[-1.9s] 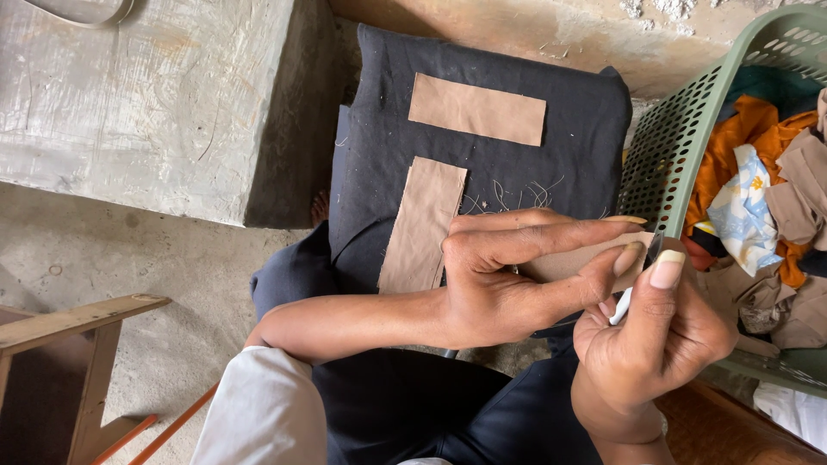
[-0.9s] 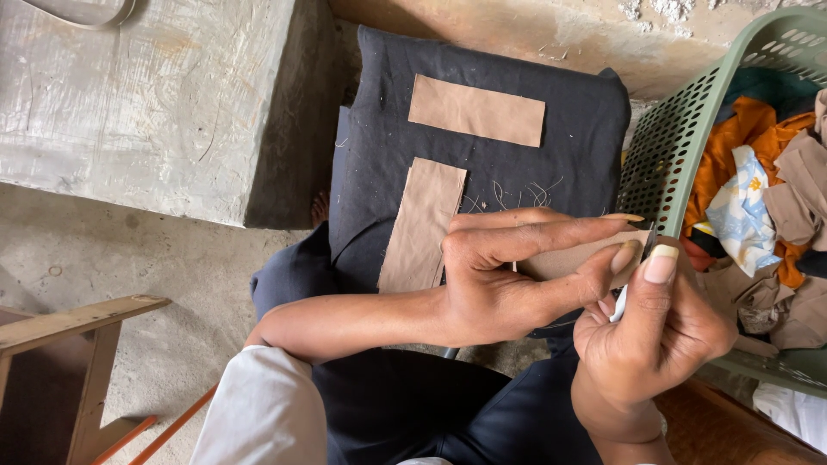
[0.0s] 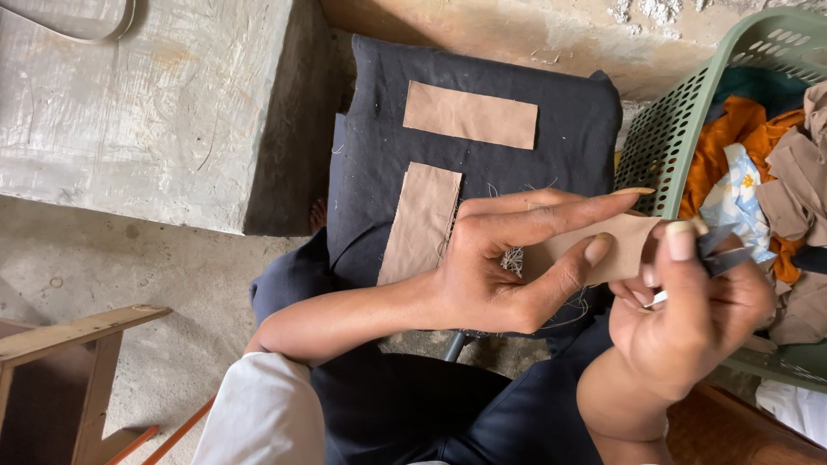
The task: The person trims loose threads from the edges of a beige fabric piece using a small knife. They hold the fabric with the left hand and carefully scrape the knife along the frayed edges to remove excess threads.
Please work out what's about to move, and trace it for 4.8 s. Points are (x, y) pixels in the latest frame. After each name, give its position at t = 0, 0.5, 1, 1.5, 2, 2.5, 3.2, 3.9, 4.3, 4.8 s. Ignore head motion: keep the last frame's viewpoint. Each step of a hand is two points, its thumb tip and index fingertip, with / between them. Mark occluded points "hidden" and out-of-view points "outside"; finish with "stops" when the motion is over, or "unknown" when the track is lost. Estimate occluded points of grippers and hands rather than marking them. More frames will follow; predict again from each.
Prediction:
thread snips with white handle: (708, 262) (720, 262) (667, 280) (732, 309) (635, 353) (654, 384) (574, 356) (621, 351) (565, 324) (608, 339)
beige fabric strip: (588, 247) (582, 242) (567, 229) (572, 282) (542, 334) (559, 413) (536, 403) (482, 356) (493, 355) (483, 394)
left hand: (600, 245)/(621, 195) (600, 246)/(622, 181) (588, 218)/(581, 123) (568, 266)/(605, 203) (535, 307)/(595, 276) (570, 400)/(615, 341) (549, 372)/(499, 245) (475, 330)/(463, 297) (521, 396)/(539, 395) (517, 409)/(539, 412)
right hand: (673, 232)/(658, 287) (701, 236)/(653, 253) (601, 260)/(614, 265) (703, 290)/(633, 273) (585, 343)/(634, 271) (566, 388)/(592, 333) (522, 376)/(536, 357) (550, 350)/(570, 306) (509, 334)/(517, 325) (535, 352)/(562, 276)

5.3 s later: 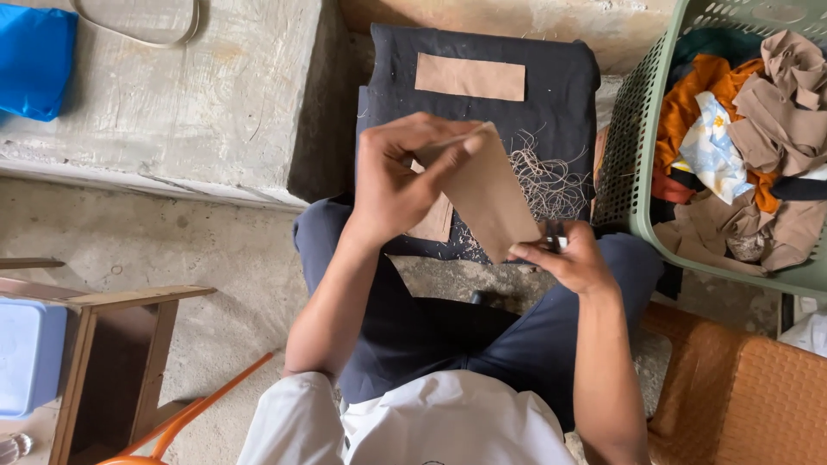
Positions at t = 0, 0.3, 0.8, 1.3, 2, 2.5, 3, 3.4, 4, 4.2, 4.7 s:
thread snips with white handle: (553, 242) (592, 210) (518, 218) (574, 96) (551, 78) (544, 57) outside outside (648, 177) (635, 209) (667, 201)
beige fabric strip: (487, 191) (441, 153) (474, 152) (488, 94) (480, 77) (485, 68) (541, 81) (562, 128) (538, 115) (547, 123) (527, 131)
left hand: (485, 142)/(483, 140) (461, 136)/(463, 131) (462, 107)/(459, 103) (431, 84)/(427, 79) (430, 64)/(426, 53) (472, 63)/(466, 34) (515, 86)/(514, 100) (524, 198)/(551, 148) (543, 127)/(485, 187) (555, 140)/(499, 196) (532, 136)/(473, 196)
right hand: (509, 253)/(516, 249) (549, 210)/(551, 184) (514, 189)/(503, 195) (543, 88)/(546, 93) (525, 78)/(530, 80) (516, 61)/(519, 61) (582, 22)/(585, 26) (601, 36)/(594, 35) (598, 180)/(583, 166) (562, 198)/(568, 200) (621, 181)/(597, 196)

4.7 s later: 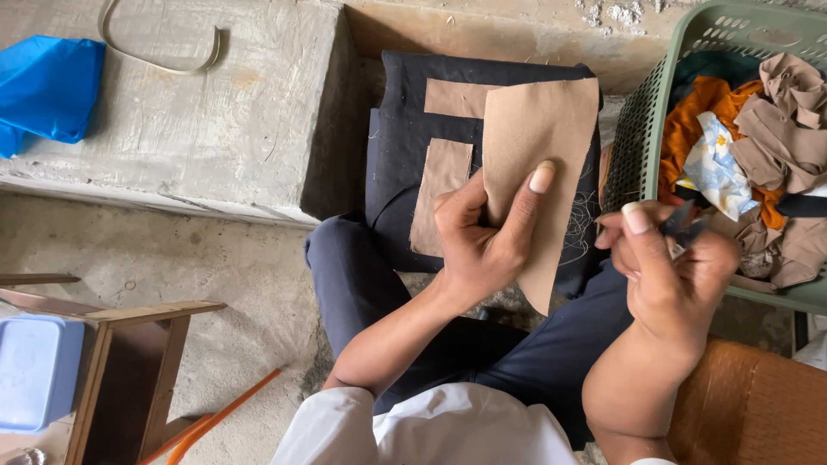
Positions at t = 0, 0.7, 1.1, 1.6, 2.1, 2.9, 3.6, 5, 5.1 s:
thread snips with white handle: (680, 232) (565, 239) (584, 141) (560, 88) (556, 95) (518, 116) (545, 199) (553, 221) (577, 220)
beige fabric strip: (540, 168) (498, 147) (494, 117) (487, 91) (482, 96) stops
beige fabric strip: (438, 187) (438, 187) (438, 187) (438, 187) (438, 187) (438, 187) (447, 189) (482, 247) (503, 232)
left hand: (546, 173)/(487, 231) (496, 136)/(492, 164) (441, 101)/(439, 106) (439, 84)/(436, 80) (436, 91)/(430, 80) (477, 122)/(471, 102) (445, 196)/(426, 172) (488, 232)/(510, 215) (487, 221)/(505, 182)
right hand: (633, 213)/(609, 225) (520, 224)/(532, 247) (550, 135)/(552, 143) (535, 88)/(539, 91) (531, 100)/(541, 98) (504, 121)/(505, 121) (528, 207)/(527, 198) (519, 246)/(521, 239) (534, 237)/(540, 237)

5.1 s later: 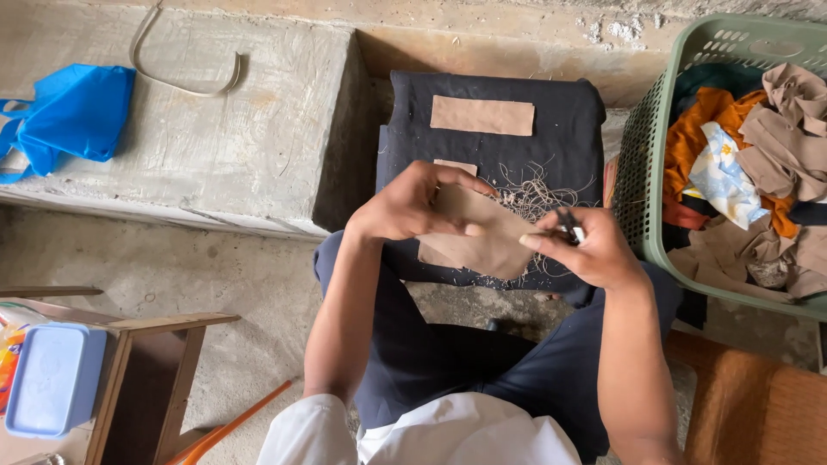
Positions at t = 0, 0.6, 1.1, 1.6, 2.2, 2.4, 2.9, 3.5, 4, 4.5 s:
thread snips with white handle: (570, 229) (609, 265) (660, 261) (648, 258) (649, 254) (646, 252) (637, 250) (619, 255) (655, 252) (657, 243)
beige fabric strip: (481, 235) (509, 214) (535, 254) (530, 273) (531, 273) (530, 263) (519, 267) (517, 249) (546, 230) (547, 225)
left hand: (477, 229)/(495, 191) (519, 202)/(518, 213) (561, 222)/(494, 272) (559, 234)/(486, 280) (553, 232)/(485, 276) (558, 235)/(485, 274) (557, 230)/(556, 224) (545, 214)/(543, 210) (577, 234)/(523, 173) (575, 234)/(570, 204)
right hand: (529, 246)/(535, 245) (559, 254)/(569, 252) (607, 248)/(601, 236) (588, 237)/(588, 250) (593, 237)/(593, 222) (585, 229)/(587, 241) (587, 224)/(587, 241) (567, 253)/(564, 245) (606, 231)/(603, 247) (607, 220)/(613, 263)

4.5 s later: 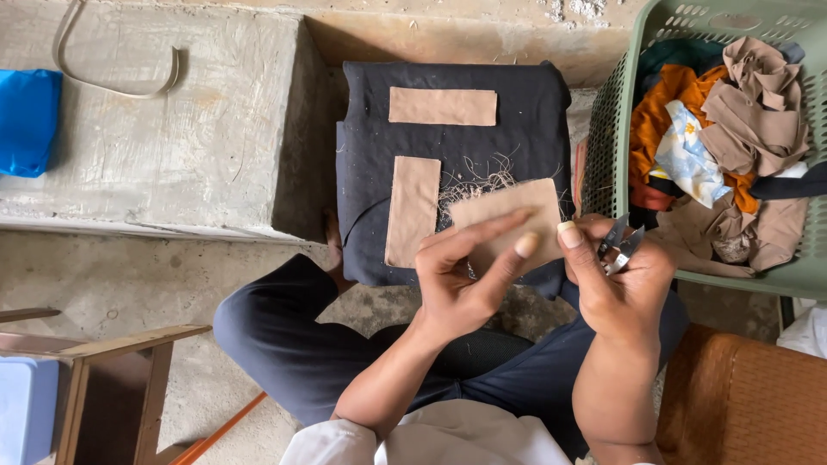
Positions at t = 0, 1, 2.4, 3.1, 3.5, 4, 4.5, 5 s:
thread snips with white handle: (618, 249) (598, 294) (624, 259) (595, 242) (662, 230) (551, 266) (544, 237) (554, 232)
beige fabric strip: (508, 229) (486, 286) (480, 252) (479, 245) (470, 243) (468, 227) (480, 255) (487, 256)
left hand: (531, 246)/(525, 214) (522, 329)/(493, 260) (511, 289)/(485, 213) (504, 279)/(483, 204) (494, 273)/(474, 206) (484, 246)/(483, 226) (468, 305)/(499, 297) (424, 286)/(458, 276)
right hand: (565, 226)/(575, 270) (544, 279)/(542, 282) (573, 240)/(562, 256) (541, 221)/(544, 237) (609, 200)/(602, 221) (544, 229)/(507, 265) (512, 241)/(516, 253) (516, 254)/(529, 262)

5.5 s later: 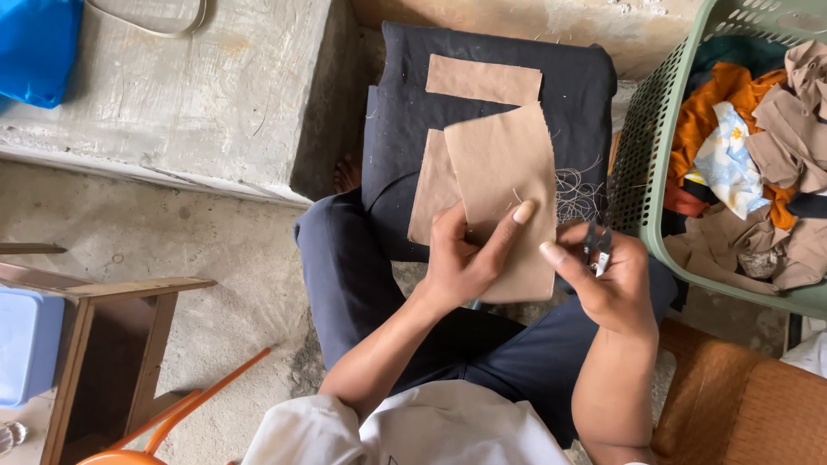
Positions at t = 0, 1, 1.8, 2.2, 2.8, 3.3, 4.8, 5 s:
thread snips with white handle: (597, 252) (641, 232) (614, 242) (618, 238) (607, 230) (608, 245) (613, 236) (589, 253)
beige fabric strip: (507, 200) (495, 201) (503, 207) (505, 208) (504, 211) (504, 210) (487, 203) (489, 200)
left hand: (525, 214)/(509, 229) (528, 212)/(462, 248) (539, 235)/(510, 222) (542, 238)/(511, 222) (537, 253)/(518, 202) (535, 251)/(518, 214) (532, 227)/(503, 188) (530, 211)/(508, 204)
right hand: (544, 247)/(550, 258) (597, 208)/(592, 227) (562, 225)/(560, 227) (570, 217)/(566, 224) (580, 221)/(562, 218) (554, 226)/(561, 236) (572, 224)/(582, 207) (534, 249)/(547, 251)

